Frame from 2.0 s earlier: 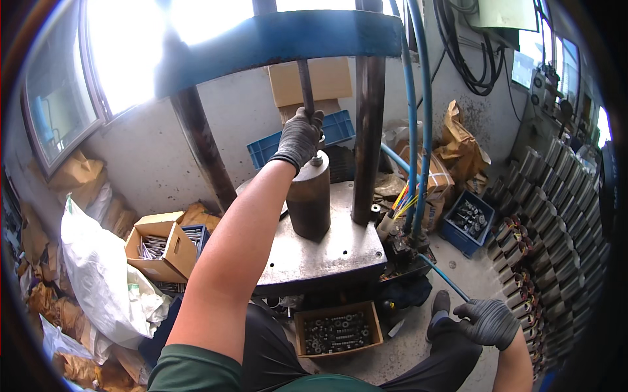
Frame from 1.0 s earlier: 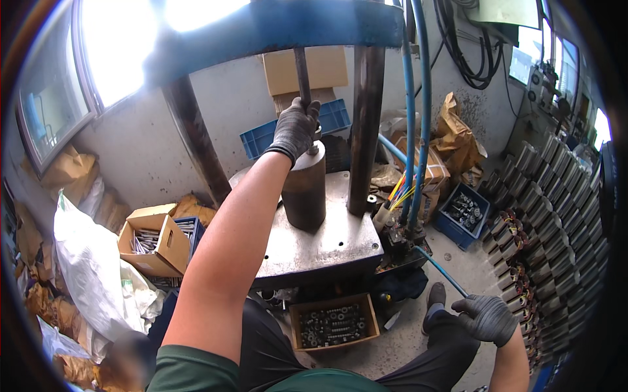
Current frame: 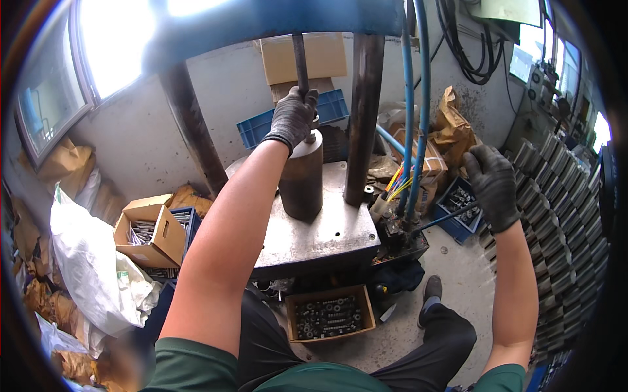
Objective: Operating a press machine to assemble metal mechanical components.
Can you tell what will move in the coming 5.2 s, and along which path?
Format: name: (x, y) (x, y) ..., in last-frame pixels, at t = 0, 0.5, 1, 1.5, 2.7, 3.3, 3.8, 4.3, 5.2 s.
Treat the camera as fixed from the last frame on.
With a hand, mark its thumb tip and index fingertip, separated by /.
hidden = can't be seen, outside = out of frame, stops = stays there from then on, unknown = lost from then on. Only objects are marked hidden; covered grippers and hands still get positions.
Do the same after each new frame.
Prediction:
steel tube sleeve: (302, 76) (298, 80) (283, 233) (298, 237) stops
rotor shaft with bearings: (311, 127) (311, 125) (321, 280) (325, 284) (459, 330) outside hidden hidden hidden
blue press lever with ball knob: (453, 214) (446, 213) (444, 257) (455, 260) stops
left hand: (315, 92)/(309, 99) (311, 101)/(312, 102) (299, 247)/(316, 254) (312, 251)/(326, 264) (337, 301)/(344, 289) (325, 324)/(335, 322) (330, 324)/(338, 322) (354, 331)/(359, 321) (370, 307)/(374, 296)
right hand: (467, 156)/(473, 154) (460, 158)/(468, 157) (452, 269)/(458, 260) (365, 311)/(365, 305) (465, 344)/(462, 331) outside outside (503, 351)/(508, 350) (507, 300)/(516, 289)

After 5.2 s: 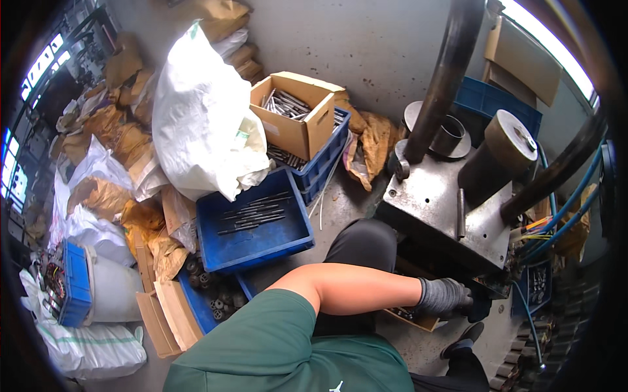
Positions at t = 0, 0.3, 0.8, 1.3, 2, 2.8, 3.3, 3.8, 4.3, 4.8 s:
thick metal ring: (400, 169) (400, 169) (389, 162) (380, 157) (385, 158) (460, 305) (460, 310) (458, 309) (461, 307) (466, 300)
left hand: (454, 315)/(463, 307) (462, 255)/(467, 242) (403, 172)/(384, 147) (387, 163)/(379, 147) (392, 156)/(383, 149) (453, 304)/(468, 294) (455, 311)/(464, 299) (453, 312)/(462, 300) (455, 309)/(464, 297) (463, 307)/(466, 293)
right hand: (502, 390)/(511, 388) (493, 329)/(492, 336) (471, 312)/(469, 308) (459, 311)/(466, 295) (478, 301)/(477, 298) (467, 305)/(469, 303) (479, 312)/(478, 315) (483, 307)/(484, 308) (458, 296)/(461, 294) (501, 304)/(498, 298)

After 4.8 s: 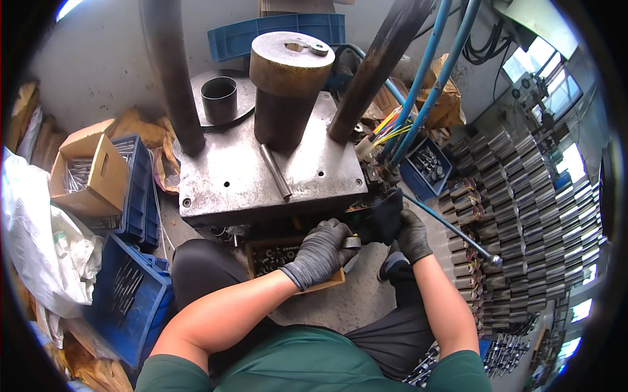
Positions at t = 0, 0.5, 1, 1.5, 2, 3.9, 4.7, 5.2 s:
thick metal ring: (351, 242) (347, 239) (342, 236) hidden hidden hidden (366, 248) (357, 230)
dark navy rag: (379, 220) (362, 221) (360, 210) (373, 224) (359, 225) (394, 204) (389, 212) (387, 204)
left hand: (353, 251)/(347, 236) (354, 243)/(344, 229) (349, 242)/(342, 226) (342, 242)/(336, 233) (347, 242)/(344, 226) (339, 218)/(350, 217) (370, 256)/(364, 245) (358, 239)/(352, 225)
right hand: (400, 213)/(393, 209) (386, 225)/(370, 213) (353, 241)/(353, 228) (364, 239)/(360, 230) (339, 236)/(346, 220) (347, 239)/(353, 214) (372, 216)/(363, 209) (364, 224)/(355, 218)

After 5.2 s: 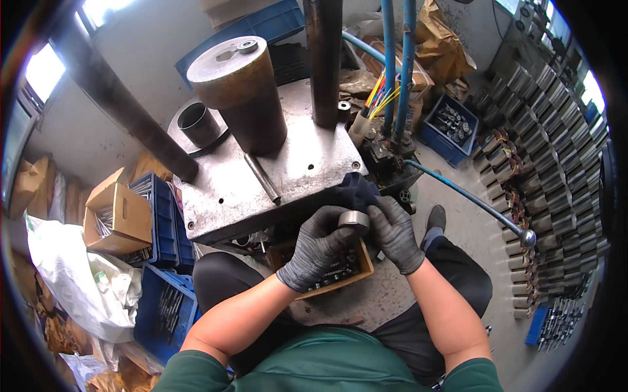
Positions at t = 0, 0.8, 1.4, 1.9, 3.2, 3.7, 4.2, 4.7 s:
thick metal ring: (354, 221) (349, 224) (342, 229) (345, 217) (359, 232) (333, 196) (295, 167) (296, 164)
dark navy rag: (356, 192) (357, 199) (348, 208) (377, 196) (377, 211) (385, 202) (380, 219) (380, 219)
left hand: (354, 233)/(351, 216) (357, 227)/(355, 218) (355, 231)/(349, 212) (346, 224)/(352, 214) (360, 246)/(359, 226) (333, 207)/(329, 190) (286, 163)/(271, 137) (297, 168)/(293, 150)
right hand: (368, 212)/(360, 205) (371, 217)/(367, 206) (355, 223)/(352, 210) (380, 204)/(371, 197) (391, 209)/(385, 191) (384, 214)/(392, 199) (367, 219)/(387, 215) (394, 206)/(393, 201)

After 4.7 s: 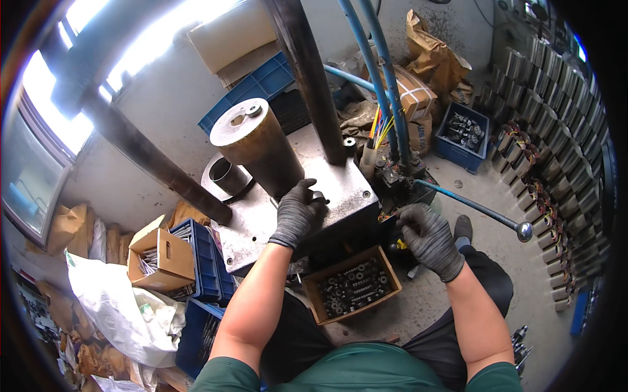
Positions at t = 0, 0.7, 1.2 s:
thick metal ring: (318, 199) (306, 200) (228, 124)
left hand: (319, 203)/(314, 187) (308, 201)/(294, 179) (230, 120)/(215, 108)
right hand: (404, 225)/(402, 221) (389, 241)/(385, 237) (380, 256)/(375, 235)

